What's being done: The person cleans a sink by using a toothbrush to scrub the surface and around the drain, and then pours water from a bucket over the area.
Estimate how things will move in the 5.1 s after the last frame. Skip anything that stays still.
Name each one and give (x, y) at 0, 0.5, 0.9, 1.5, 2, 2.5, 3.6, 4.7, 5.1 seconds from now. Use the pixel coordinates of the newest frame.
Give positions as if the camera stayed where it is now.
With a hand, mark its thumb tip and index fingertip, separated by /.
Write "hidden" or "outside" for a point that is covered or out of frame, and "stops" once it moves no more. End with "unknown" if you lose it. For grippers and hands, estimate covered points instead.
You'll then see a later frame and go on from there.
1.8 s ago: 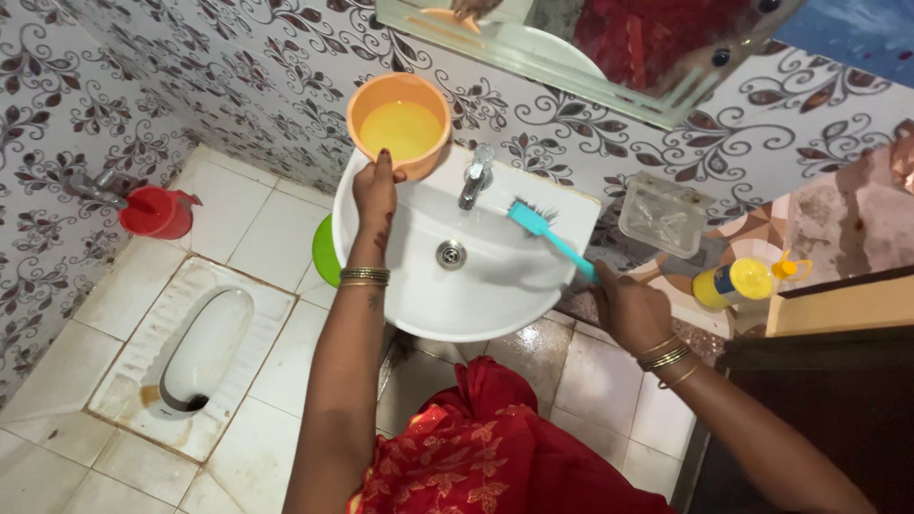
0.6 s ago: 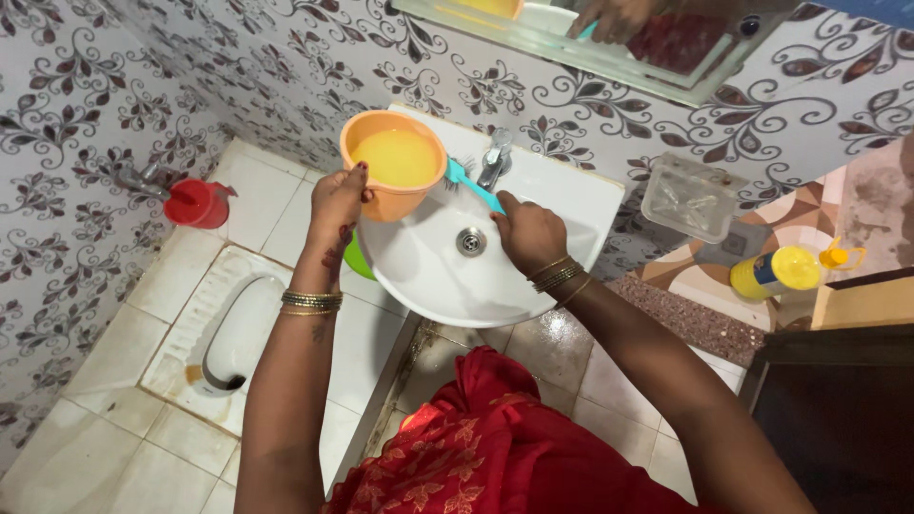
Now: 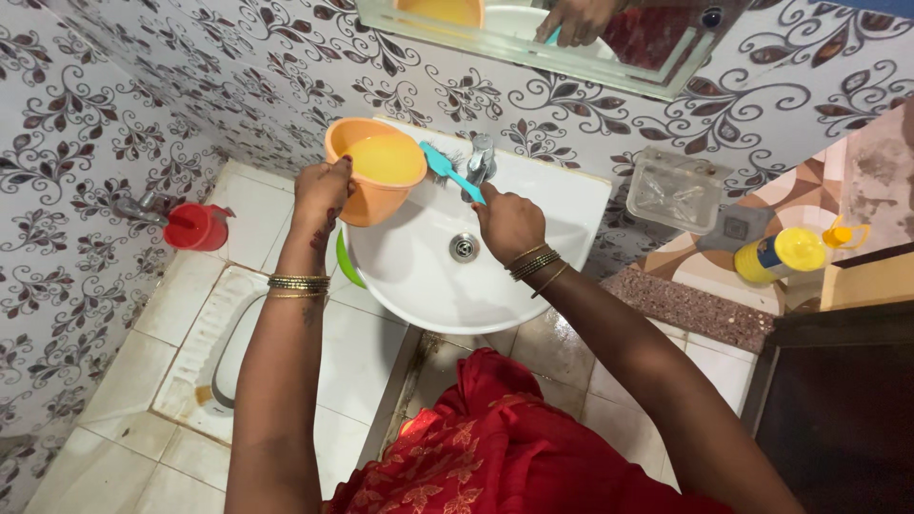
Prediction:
orange plastic mug: (376, 168) (389, 155) (408, 143) (469, 119) (444, 145) (424, 237) (377, 131) (386, 118) (393, 126)
turquoise scrub brush: (454, 174) (464, 188) (472, 235) (520, 248) (532, 252) (528, 245) (556, 236) (529, 163) (526, 164)
left hand: (346, 157)/(350, 185) (359, 141)/(360, 170) (373, 124)/(375, 151) (436, 92)/(429, 123) (388, 128)/(394, 155) (383, 227)/(376, 251) (332, 151)/(347, 166) (370, 156)/(386, 175) (385, 155)/(401, 178)
right hand: (474, 205)/(485, 198) (477, 214)/(486, 203) (498, 267)/(505, 250) (540, 278)/(550, 269) (554, 279)/(561, 268) (551, 267)/(557, 257) (589, 265)/(593, 244) (569, 199)/(568, 192) (565, 200)/(561, 189)

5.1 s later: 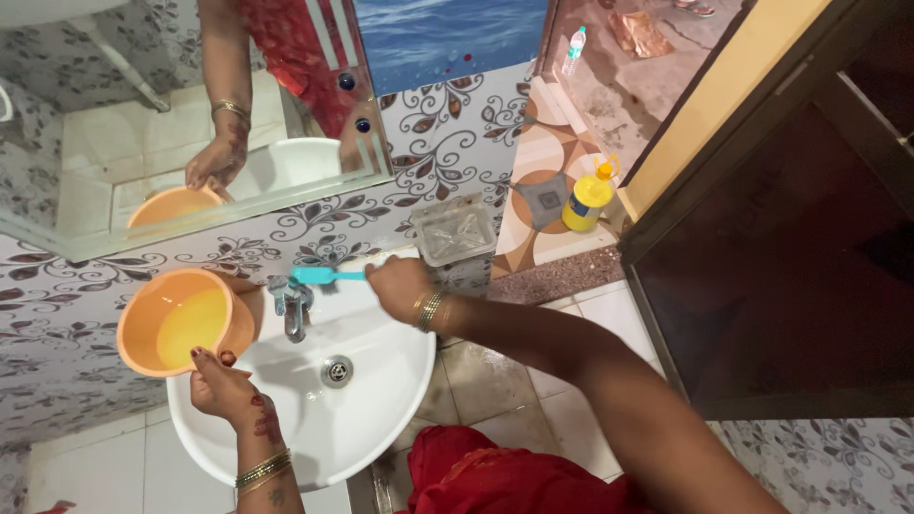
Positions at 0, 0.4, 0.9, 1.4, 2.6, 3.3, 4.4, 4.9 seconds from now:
orange plastic mug: (183, 323) (182, 317) (195, 316) (184, 328) (175, 333) (181, 328) (203, 317) (207, 315)
turquoise scrub brush: (334, 276) (371, 267) (339, 274) (392, 276) (398, 280) (376, 283) (348, 287) (354, 280)
left hand: (192, 353)/(222, 362) (199, 347)/(225, 353) (223, 348)/(243, 342) (231, 334)/(254, 335) (243, 291)/(262, 292) (241, 302)/(263, 299) (140, 337)/(163, 342) (139, 324)/(156, 325)
right hand: (386, 284)/(379, 276) (417, 280)/(415, 276) (387, 286)/(382, 277) (445, 290)/(442, 281) (447, 298)/(448, 286) (424, 296)/(421, 287) (395, 298)/(393, 288) (400, 289)/(394, 278)

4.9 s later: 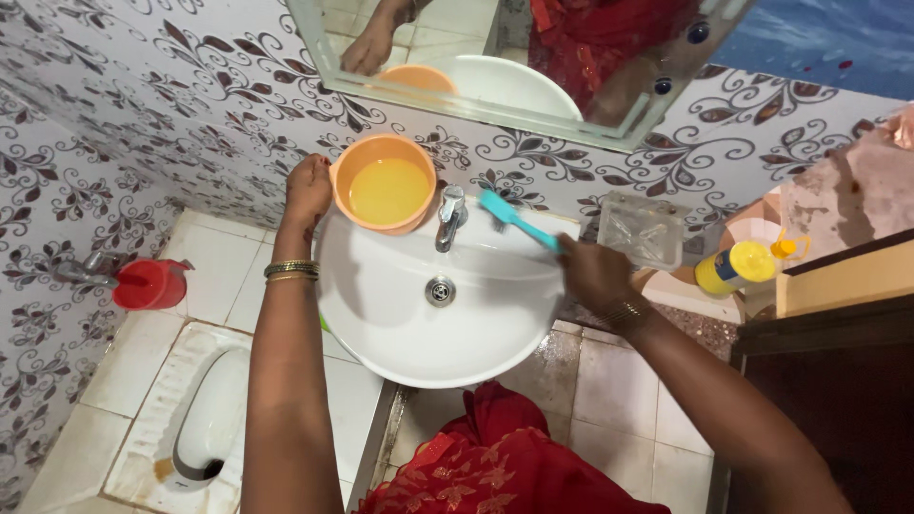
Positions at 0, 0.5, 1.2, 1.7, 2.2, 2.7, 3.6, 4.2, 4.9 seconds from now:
turquoise scrub brush: (520, 223) (563, 265) (524, 297) (407, 276) (477, 332) (449, 324) (474, 337) (453, 348) (465, 324)
left hand: (321, 160)/(331, 168) (302, 170)/(301, 162) (330, 401)/(327, 389) (322, 490)/(323, 481) (363, 471)/(366, 460) (500, 456)/(497, 434) (433, 341)/(383, 292) (441, 326)/(397, 281) (445, 327)/(405, 285)
right hand: (560, 256)/(557, 242) (603, 314)/(606, 292) (574, 319)/(564, 304) (433, 305)/(440, 302) (512, 338)/(516, 334) (477, 348)/(486, 345) (517, 354)/(521, 355) (486, 353)/(488, 354) (497, 339)/(497, 339)

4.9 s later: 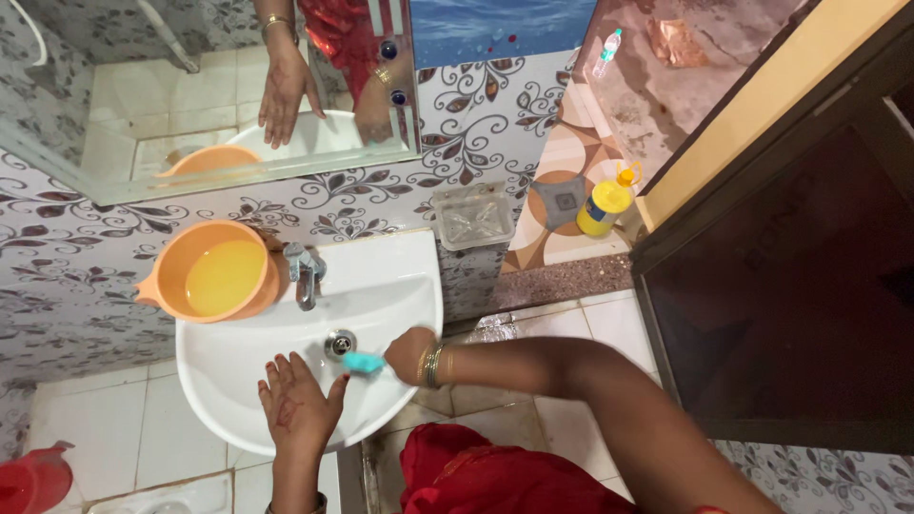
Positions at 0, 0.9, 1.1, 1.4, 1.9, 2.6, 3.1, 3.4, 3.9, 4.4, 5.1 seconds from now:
turquoise scrub brush: (371, 364) (401, 314) (388, 357) (385, 361) (348, 325) (332, 339) (322, 402) (297, 396) (400, 350) (315, 351) (355, 371)
left hand: (344, 377)/(290, 354) (356, 365)/(304, 338) (362, 362)/(304, 334) (350, 364)/(299, 340) (309, 396)/(256, 373) (297, 409)/(247, 388) (282, 410)/(232, 394) (286, 411)/(241, 393) (317, 382)/(277, 361) (307, 390)/(267, 369) (319, 385)/(277, 362)
right hand: (406, 364)/(408, 364) (430, 303)/(433, 301) (416, 349)/(421, 351) (414, 360)/(418, 355) (382, 314)/(367, 306) (362, 345)/(367, 340) (359, 405)/(372, 403) (328, 402)/(346, 403) (431, 340)/(432, 338) (353, 368)/(355, 369) (395, 370)/(397, 372)

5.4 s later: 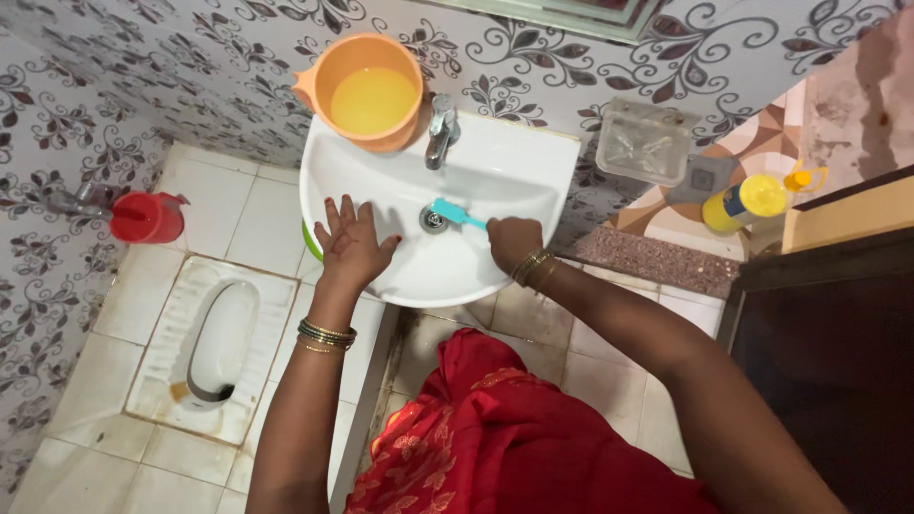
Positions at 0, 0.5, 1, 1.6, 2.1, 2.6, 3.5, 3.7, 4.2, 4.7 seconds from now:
turquoise scrub brush: (461, 217) (434, 207) (481, 214) (438, 221) (433, 223) (443, 202) (439, 214) (441, 212) (482, 213) (504, 199)
left hand: (397, 241)/(364, 205) (395, 243)/(361, 211) (398, 238)/(367, 201) (400, 232)/(372, 196) (409, 234)/(381, 195) (415, 213)/(370, 177) (421, 208)/(384, 179) (426, 206)/(386, 173) (406, 228)/(366, 195) (415, 235)/(368, 197)
right hand: (494, 234)/(494, 237) (463, 229)/(471, 231) (511, 227)/(512, 228) (470, 253)/(466, 255) (470, 248)/(468, 252) (472, 223)/(469, 224) (468, 230)/(464, 228) (467, 225)/(460, 225) (519, 220)/(510, 213) (547, 235)/(545, 212)

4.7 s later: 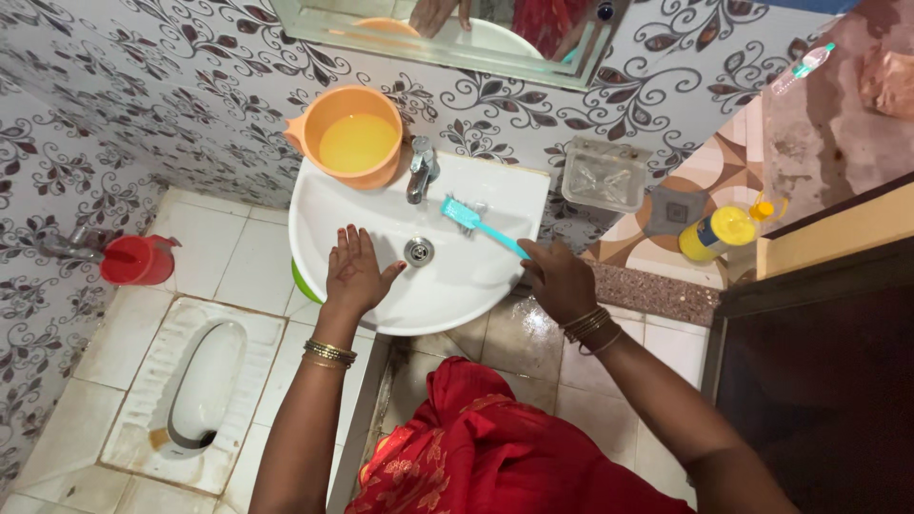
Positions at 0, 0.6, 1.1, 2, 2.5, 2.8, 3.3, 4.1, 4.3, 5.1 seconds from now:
turquoise scrub brush: (484, 228) (467, 167) (464, 168) (482, 182) (477, 169) (509, 193) (473, 195) (422, 223) (428, 223) (456, 239)
left hand: (402, 263)/(359, 228) (432, 280)/(386, 242) (438, 298)/(392, 260) (433, 271)/(386, 231) (446, 273)/(401, 231) (436, 280)/(395, 235) (405, 280)/(366, 230) (399, 284)/(360, 234) (399, 288)/(359, 239) (402, 297)/(363, 248)
right hand: (525, 262)/(522, 240) (497, 201)/(493, 187) (496, 198)/(488, 183) (513, 221)/(511, 197) (508, 212)/(505, 188) (535, 237)/(536, 213) (497, 241)/(500, 216) (474, 242)/(453, 228) (465, 236)/(454, 227) (487, 240)/(482, 238)

